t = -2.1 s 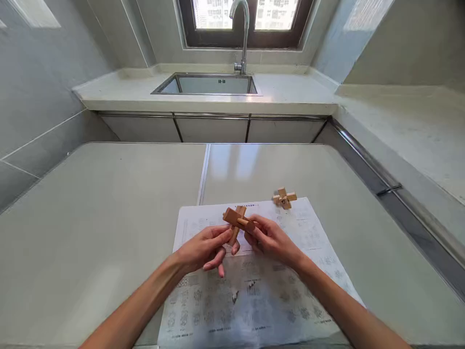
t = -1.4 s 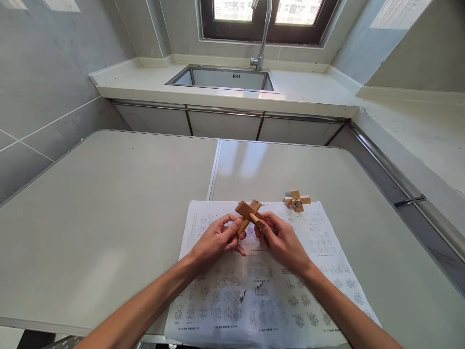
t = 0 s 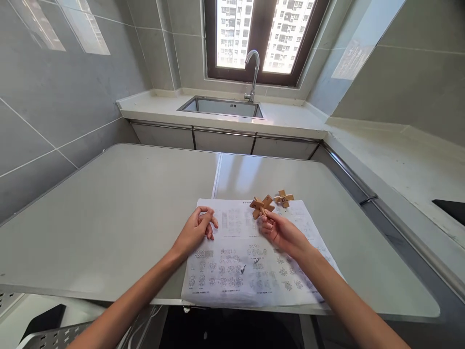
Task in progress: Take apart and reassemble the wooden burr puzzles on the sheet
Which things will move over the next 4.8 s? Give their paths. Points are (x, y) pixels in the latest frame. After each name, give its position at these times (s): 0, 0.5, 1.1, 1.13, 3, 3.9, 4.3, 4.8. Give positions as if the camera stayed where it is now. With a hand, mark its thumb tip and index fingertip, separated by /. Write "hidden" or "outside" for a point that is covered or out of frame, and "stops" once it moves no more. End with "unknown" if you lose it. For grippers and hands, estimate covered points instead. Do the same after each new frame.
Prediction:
dark wooden cross puzzle: (262, 206) (267, 194) (276, 193) stops
left hand: (216, 209)/(213, 216) (215, 221)/(213, 226) (206, 223)/(205, 229) (205, 226)/(203, 231) (174, 237)/(177, 239) (177, 234)/(180, 208) (180, 234)/(186, 210) (182, 239)/(188, 210)
right hand: (263, 211)/(267, 213) (265, 193)/(273, 196) (271, 212)/(273, 218) (271, 217)/(272, 224) (268, 248)/(266, 256) (272, 247)/(268, 255) (273, 247)/(269, 255) (272, 253)/(265, 243)

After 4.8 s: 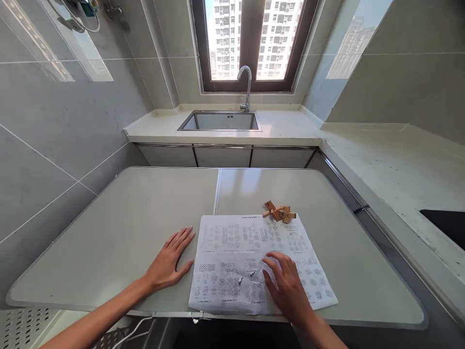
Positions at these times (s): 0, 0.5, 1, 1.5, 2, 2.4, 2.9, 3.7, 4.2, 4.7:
light wooden burr puzzle: (286, 214) (286, 214) (286, 214) (286, 214) (286, 214) (286, 214) (286, 214) (290, 215) (295, 220) (265, 253)
left hand: (191, 260)/(195, 234) (194, 268)/(206, 245) (197, 273)/(207, 243) stops
right hand: (268, 271)/(262, 262) (266, 276)/(258, 249) (267, 278)/(258, 251) unknown

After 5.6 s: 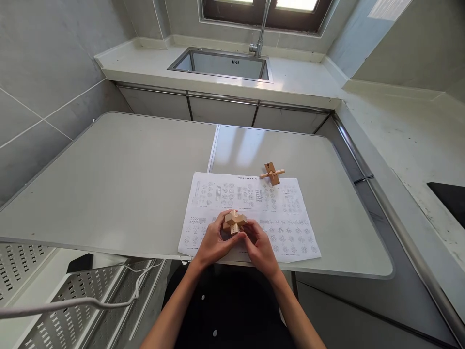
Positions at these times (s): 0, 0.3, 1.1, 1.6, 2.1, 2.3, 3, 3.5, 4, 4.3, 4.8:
light wooden burr puzzle: (234, 222) (234, 224) (236, 224) (234, 222) (238, 221) (235, 223) (238, 234) (240, 228) (238, 222) (238, 223) (228, 219)
left hand: (244, 233)/(238, 212) (246, 237)/(238, 217) (245, 237)/(238, 215) (243, 236)/(234, 212) (243, 243)/(237, 206) (240, 234)/(237, 207) (243, 254)/(243, 221) (246, 249)/(242, 217) (243, 239)/(240, 214) (237, 228)/(240, 217) (223, 217)/(233, 211)
right hand: (239, 232)/(238, 225) (239, 234)/(237, 229) (237, 233)/(234, 234) (245, 227)/(243, 221) (240, 229)/(234, 230) (239, 231)/(233, 231) (234, 239)/(234, 244) (235, 236)/(237, 228) (237, 240)/(239, 213) (237, 238)/(237, 215) (230, 243)/(237, 221)

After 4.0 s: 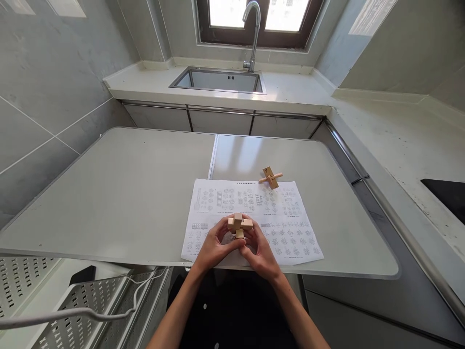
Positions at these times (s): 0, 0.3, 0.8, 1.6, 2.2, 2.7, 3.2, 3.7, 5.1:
light wooden burr puzzle: (239, 225) (239, 226) (230, 223) (228, 221) (230, 225) (241, 232) (244, 231) (246, 230) (250, 224)
left hand: (245, 241)/(241, 218) (238, 230)/(242, 220) (225, 220)/(234, 215) (229, 222)/(234, 222) (234, 226)/(235, 217) (241, 237)/(246, 226) (243, 239)/(248, 224) (243, 237)/(248, 227) (242, 241)/(244, 232)
right hand: (239, 242)/(240, 216) (239, 240)/(239, 218) (232, 246)/(238, 225) (249, 234)/(255, 219) (246, 236)/(248, 223) (245, 241)/(243, 233) (247, 240)/(245, 237) (249, 240)/(247, 238) (258, 227)/(258, 222)

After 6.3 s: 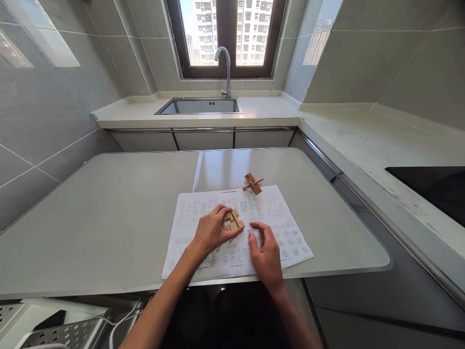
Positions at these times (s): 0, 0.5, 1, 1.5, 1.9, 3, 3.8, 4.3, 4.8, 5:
dark wooden cross puzzle: (253, 183) (253, 183) (253, 183) (251, 185) (239, 185) (228, 199) (230, 194) (221, 190) (218, 187) (218, 187)
light wooden burr puzzle: (232, 222) (189, 201) (185, 200) stops
left hand: (241, 229)/(233, 213) (198, 205)/(190, 196) (189, 194)/(180, 188) (231, 199)/(227, 207) (222, 189)/(221, 188) (234, 210)/(228, 185) (234, 211)/(225, 187) (211, 185)/(220, 183) (205, 181)/(223, 186) (205, 181)/(223, 186)
right hand: (253, 233)/(251, 225) (253, 234)/(250, 227) (249, 231)/(248, 226) (249, 183)/(248, 184) (242, 189)/(250, 197) (232, 191)/(233, 193) (240, 183)/(241, 185) (236, 191)/(237, 197) (235, 197)/(237, 200) (235, 196)/(237, 198)

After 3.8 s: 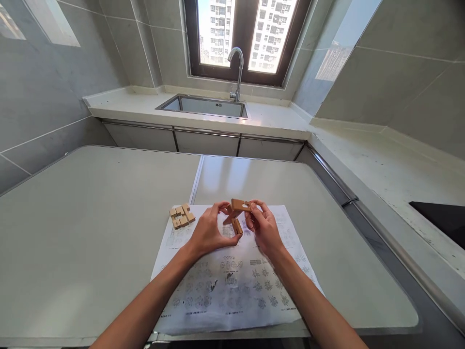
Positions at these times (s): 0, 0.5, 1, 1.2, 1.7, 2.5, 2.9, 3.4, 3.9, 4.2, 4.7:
dark wooden cross puzzle: (235, 213) (226, 208) (222, 205) (223, 205) (233, 212) (236, 212) (233, 214) stops
left hand: (239, 236)/(231, 204) (216, 203)/(225, 199) (209, 198)/(230, 205) (209, 198)/(229, 205) (229, 214)/(229, 203) (238, 225)/(232, 203) (234, 221)/(234, 210) (232, 224)/(235, 213) (232, 223)/(235, 212) (232, 225)/(235, 214) (226, 210)/(230, 223)
right hand: (251, 204)/(251, 205) (243, 210)/(243, 217) (240, 216)/(242, 220) (241, 216)/(242, 217) (232, 224)/(229, 207) (239, 218)/(235, 204) (237, 220)/(231, 207) (236, 220)/(230, 208) (237, 219)/(230, 207) (243, 213)/(240, 201) (249, 210)/(250, 195)

